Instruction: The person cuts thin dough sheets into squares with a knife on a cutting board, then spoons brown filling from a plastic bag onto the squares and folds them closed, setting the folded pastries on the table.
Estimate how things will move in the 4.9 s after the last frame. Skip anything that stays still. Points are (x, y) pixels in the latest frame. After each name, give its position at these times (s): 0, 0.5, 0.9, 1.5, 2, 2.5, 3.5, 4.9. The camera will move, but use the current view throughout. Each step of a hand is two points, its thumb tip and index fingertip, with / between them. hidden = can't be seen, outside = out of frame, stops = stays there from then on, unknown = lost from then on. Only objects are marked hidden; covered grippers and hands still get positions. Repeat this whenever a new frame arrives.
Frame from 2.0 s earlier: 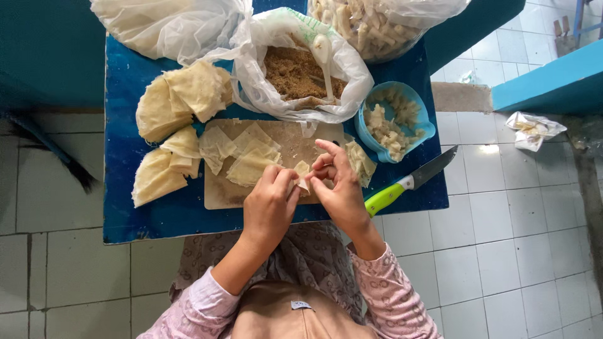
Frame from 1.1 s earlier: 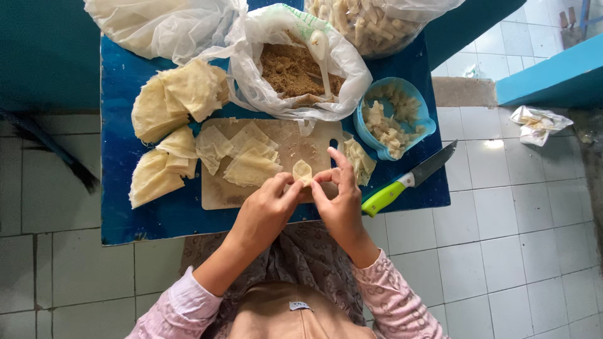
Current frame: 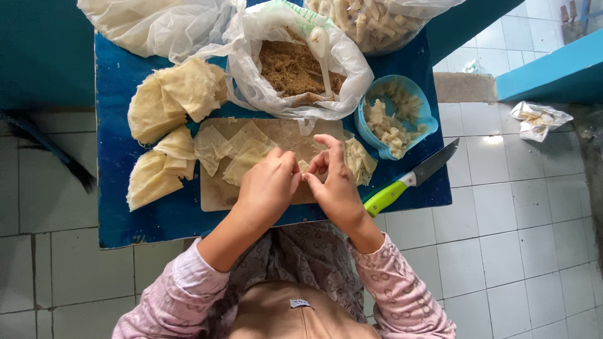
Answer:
thin dough wrapper: (302, 169) (300, 177) (302, 175) (305, 175) (308, 174) (294, 159) hidden hidden
thin dough wrapper: (243, 166) (243, 166) (243, 166) (243, 166) (243, 166) (243, 166) (248, 167) (292, 187)
left hand: (298, 176)/(292, 174) (288, 194)/(293, 176) (289, 199)/(295, 176) (290, 192)/(298, 174) (298, 189)/(297, 160) (233, 175)/(212, 143) (236, 151)/(232, 148) (286, 187)/(278, 183)
right hand: (307, 175)/(318, 138) (308, 188)/(306, 169) (307, 187)/(313, 166) (308, 184)/(320, 156) (311, 184)/(322, 158) (302, 162)/(311, 133) (273, 188)/(244, 163) (329, 72)/(338, 64)

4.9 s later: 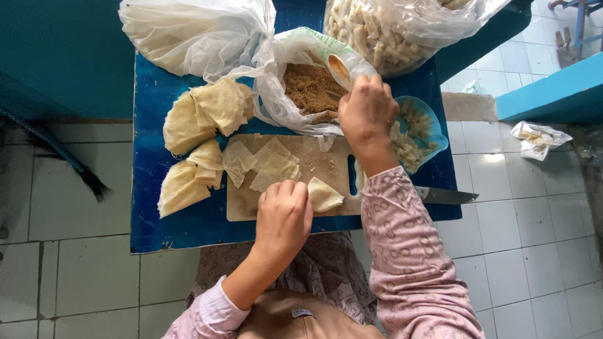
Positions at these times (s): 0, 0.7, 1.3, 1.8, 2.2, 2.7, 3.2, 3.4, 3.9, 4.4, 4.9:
white plastic spoon: (345, 75) (340, 97) (353, 107) (332, 203) (321, 216) (332, 114) (302, 81) stops
thin dough wrapper: (323, 195) (323, 195) (323, 195) (323, 195) (323, 195) (318, 203) (313, 200) (314, 199) (310, 195) stops
left hand: (308, 200)/(301, 196) (302, 201)/(300, 195) (299, 203)/(297, 182) (298, 210)/(294, 185) (297, 209)/(290, 182) (304, 207)/(302, 190) (305, 209)/(301, 205) (305, 208)/(301, 204) (304, 211)/(305, 205) (306, 218)/(305, 206) (303, 209)/(301, 204)
right hand: (349, 94)/(357, 87) (346, 95)/(346, 95) (378, 110)/(370, 112) (358, 209)/(353, 205) (339, 246)/(332, 228) (355, 152)/(358, 130) (326, 201)/(332, 200) (329, 197)/(329, 191) (317, 208)/(317, 200) stops

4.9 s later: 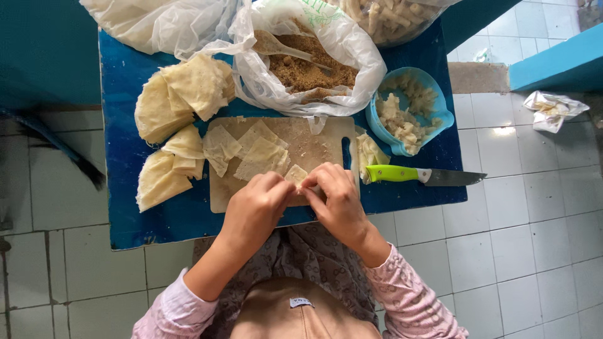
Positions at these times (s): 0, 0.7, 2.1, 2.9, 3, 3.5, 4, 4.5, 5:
thin dough wrapper: (297, 178) (296, 176) (300, 187) (293, 169) (310, 140) hidden hidden hidden hidden
thin dough wrapper: (262, 158) (262, 158) (262, 158) (262, 158) (262, 158) (262, 158) (285, 168) (294, 174) (294, 174)
left hand: (292, 194)/(289, 189) (289, 192)/(287, 185) (287, 208)/(293, 187) (247, 175)/(222, 143) (245, 172)/(215, 140) (232, 154)/(228, 148) (241, 145)/(238, 144) (275, 183)/(267, 173) (283, 186)/(277, 181)
right hand: (303, 191)/(306, 187) (304, 188)/(304, 182) (308, 199)/(308, 188) (296, 172)/(296, 152) (315, 145)/(321, 130) (347, 76)/(342, 77) (309, 186)/(305, 179) (319, 84)/(317, 79) (313, 48)/(315, 46)

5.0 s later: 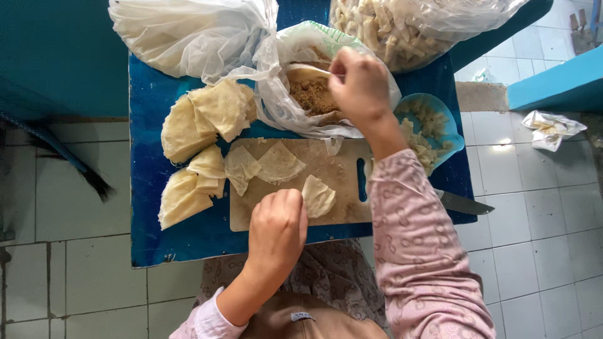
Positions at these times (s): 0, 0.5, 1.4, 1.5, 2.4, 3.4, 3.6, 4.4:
white plastic spoon: (316, 71) (343, 91) (328, 209) (324, 215) (331, 92) stops
thin dough wrapper: (318, 197) (318, 197) (310, 209) (309, 208) (312, 205) (309, 203) (310, 203) (305, 200)
left hand: (303, 207)/(297, 202) (294, 205)/(291, 190) (293, 210)/(285, 197) (293, 211)/(285, 196) (303, 208)/(299, 188) (294, 225)/(311, 202) (294, 223)/(311, 201) (302, 211)/(298, 194)
right hand: (333, 75)/(335, 73) (360, 84)/(356, 85) (350, 226)/(349, 218) (344, 237)/(340, 227) (339, 156)/(341, 144) (337, 195)/(341, 181) (332, 200)/(334, 195) (312, 209)/(317, 198)

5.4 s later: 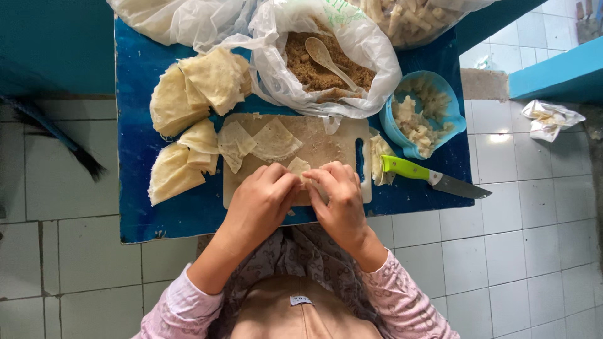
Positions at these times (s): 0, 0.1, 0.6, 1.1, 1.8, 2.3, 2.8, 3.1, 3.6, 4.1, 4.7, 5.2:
thin dough wrapper: (300, 172) (298, 174) (300, 174) (302, 174) (300, 171) (299, 178) (300, 177) (297, 174) (300, 174) (297, 165) (446, 46) hidden
left hand: (296, 190)/(294, 185) (296, 189)/(293, 182) (286, 193)/(290, 181) (289, 195)/(291, 181) (293, 191)/(291, 182) (293, 192)/(294, 172) (291, 194)/(299, 174) (284, 195)/(295, 174) (292, 186)/(300, 163) (264, 174)/(261, 155) (240, 178)/(219, 156) (244, 178)/(240, 160)
right hand: (308, 186)/(308, 177) (309, 187)/(307, 179) (307, 190)/(307, 182) (306, 192)/(307, 182) (305, 188)/(307, 177) (309, 196)/(306, 177) (308, 193)/(307, 179) (311, 189)/(307, 173) (307, 184)/(304, 169) (305, 179)/(303, 155) (442, 88)/(455, 84) (312, 139)/(307, 127)

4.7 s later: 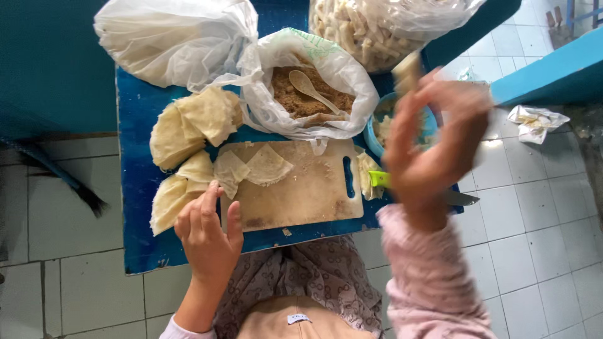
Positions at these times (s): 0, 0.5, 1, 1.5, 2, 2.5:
thin dough wrapper: (268, 166) (268, 166) (275, 168) (304, 152) (299, 210) (300, 197)
thin translucent dough piece: (230, 171) (230, 171) (249, 180) (255, 185) stops
left hand: (236, 202)/(216, 183) (240, 202)/(235, 185) (236, 201)/(231, 184) (239, 203)/(237, 187) (290, 221)/(293, 202) (287, 203)/(284, 198)
right hand: (409, 109)/(419, 105) (301, 161)/(295, 150) (284, 196)/(284, 190) (318, 156)/(317, 155) (332, 211)/(322, 199) (315, 197)/(315, 182)

